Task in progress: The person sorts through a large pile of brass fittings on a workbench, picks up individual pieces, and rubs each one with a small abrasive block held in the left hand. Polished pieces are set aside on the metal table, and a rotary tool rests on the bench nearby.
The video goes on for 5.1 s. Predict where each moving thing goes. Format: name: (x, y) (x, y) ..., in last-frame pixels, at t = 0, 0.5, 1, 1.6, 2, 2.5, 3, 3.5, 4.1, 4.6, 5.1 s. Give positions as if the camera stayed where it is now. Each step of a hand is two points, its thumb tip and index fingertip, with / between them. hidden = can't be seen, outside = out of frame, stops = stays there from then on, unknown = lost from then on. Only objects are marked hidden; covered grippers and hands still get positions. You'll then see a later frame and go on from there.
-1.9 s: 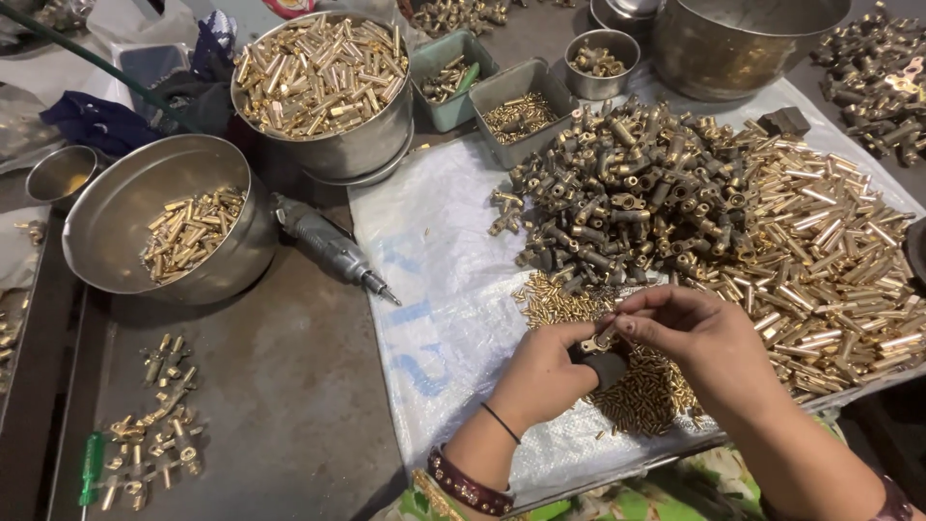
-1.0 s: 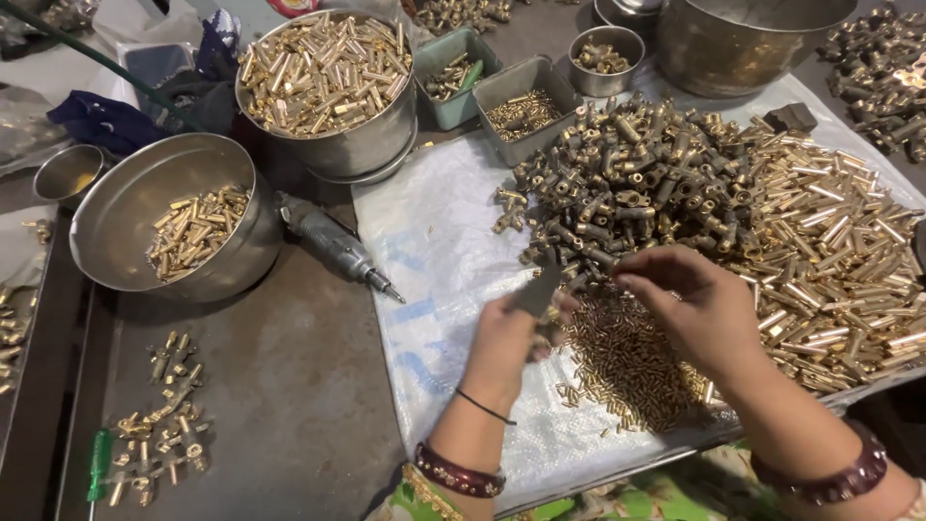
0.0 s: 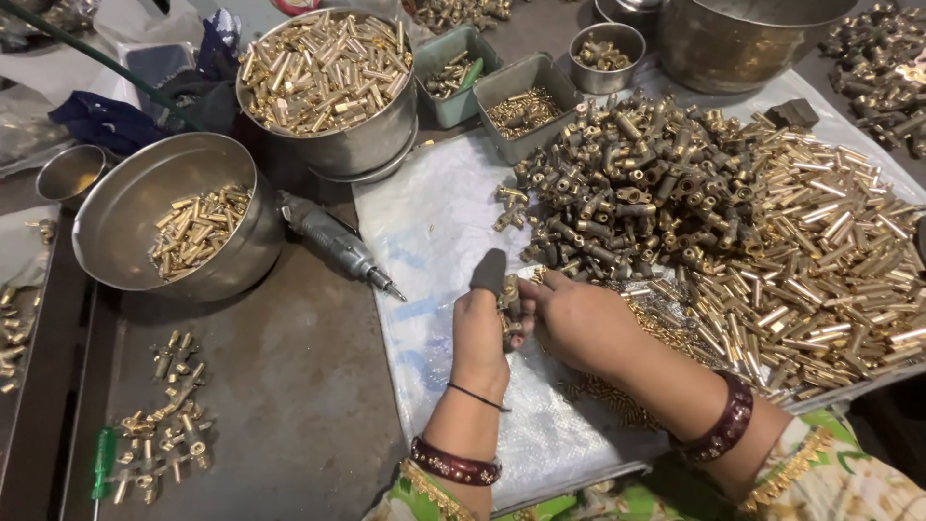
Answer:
small dark abrasive block: (489, 272) (531, 286) (547, 291) (564, 298) (570, 303) (564, 297) (583, 309) (563, 307) (571, 304) (596, 332) (604, 346)
handful of dark brass fittings: (509, 308) (547, 335) (560, 340) (566, 352) (567, 356) (567, 350) (577, 358) (563, 339) (554, 304) (579, 315) (592, 327)
left hand: (491, 264)/(527, 294) (532, 281)/(564, 309) (548, 283)/(582, 309) (565, 301)/(590, 311) (571, 309)/(593, 318) (565, 297)/(583, 313) (579, 317)/(596, 339) (563, 314)/(585, 310) (581, 312)/(581, 296) (596, 330)/(601, 309) (613, 343)/(612, 319)
right hand: (541, 321)/(535, 301) (595, 307)/(588, 287) (602, 332)/(597, 310) (601, 337)/(597, 317) (602, 344)/(602, 325) (594, 335)/(597, 318) (615, 325)/(620, 310) (738, 245)/(751, 217) (634, 305)/(638, 269) (672, 356)/(671, 330) (661, 374)/(654, 343)

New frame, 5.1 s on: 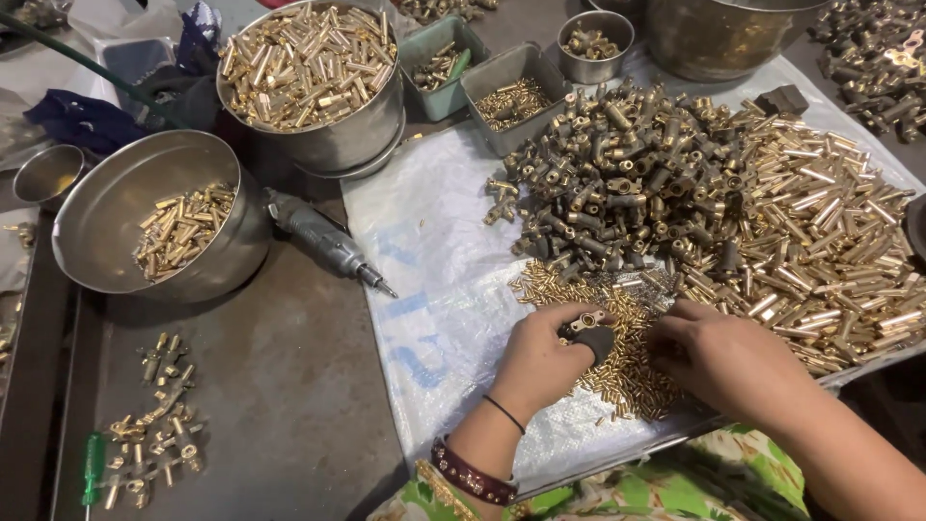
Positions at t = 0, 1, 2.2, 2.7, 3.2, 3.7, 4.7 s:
small dark abrasive block: (595, 342) (598, 333) (578, 320) (596, 344) (605, 360) (531, 276) (517, 272)
handful of dark brass fittings: (583, 323) (583, 319) (564, 306) (580, 327) (583, 337) (536, 313) (535, 317)
left hand: (604, 338)/(603, 314) (589, 343)/(601, 316) (571, 332)/(588, 302) (606, 337)/(605, 310) (604, 353)/(612, 331) (532, 276)/(557, 282) (522, 264)/(554, 296)
right hand: (653, 369)/(646, 337) (640, 298)/(621, 270) (623, 316)/(608, 296) (619, 302)/(607, 284) (617, 319)/(608, 296) (606, 341)/(590, 324) (578, 362)/(578, 334)

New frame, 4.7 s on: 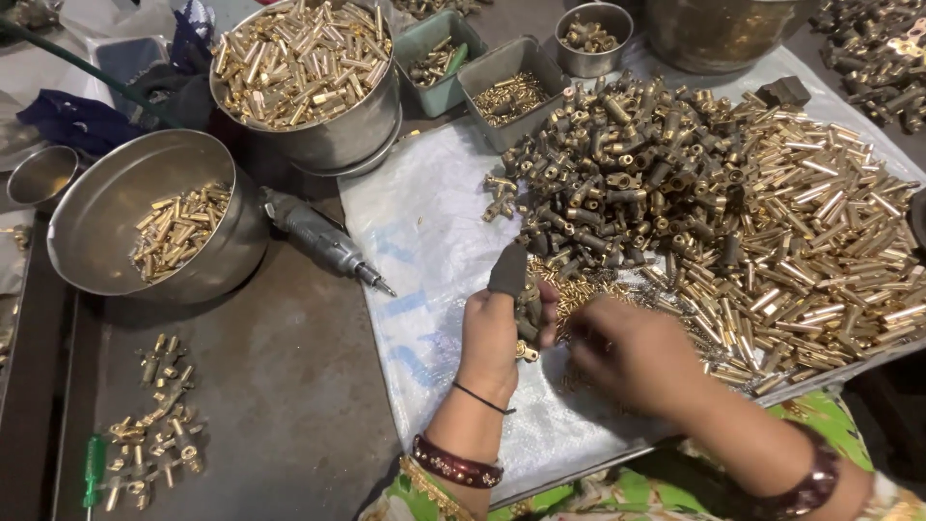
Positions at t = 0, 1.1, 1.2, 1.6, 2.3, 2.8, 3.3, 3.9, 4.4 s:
small dark abrasive block: (508, 271) (549, 291) (540, 290) (545, 302) (576, 322) (581, 326) (569, 308) (571, 316) (575, 318)
handful of dark brass fittings: (527, 316) (553, 337) (554, 330) (544, 335) (550, 311) (553, 317) (549, 299) (554, 303) (561, 299)
left hand: (513, 263)/(546, 294) (548, 289)/(570, 303) (547, 281)/(578, 296) (554, 298)/(578, 308) (585, 320)/(577, 303) (585, 322)/(575, 298) (567, 316)/(575, 296) (571, 322)/(581, 299) (567, 326)/(579, 304)
right hand: (571, 361)/(571, 333) (582, 323)/(587, 298) (607, 300)/(610, 286) (636, 269)/(648, 247) (642, 260)/(641, 236) (632, 253)/(639, 240) (629, 285)/(644, 271) (617, 284)/(606, 249) (604, 305)/(589, 288)

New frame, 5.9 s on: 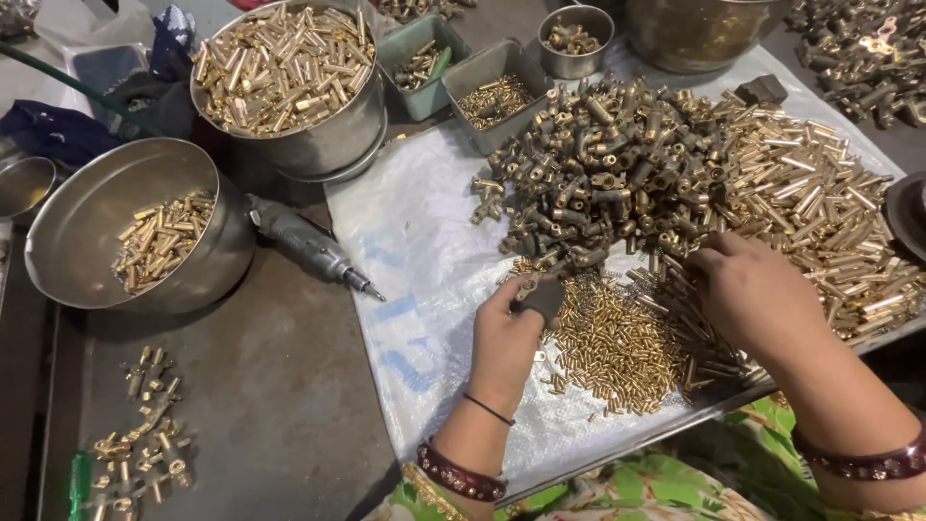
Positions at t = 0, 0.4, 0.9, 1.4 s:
right hand: (713, 283)/(693, 257) (698, 297)/(686, 273) (768, 237)/(771, 200) (861, 264)/(850, 240)

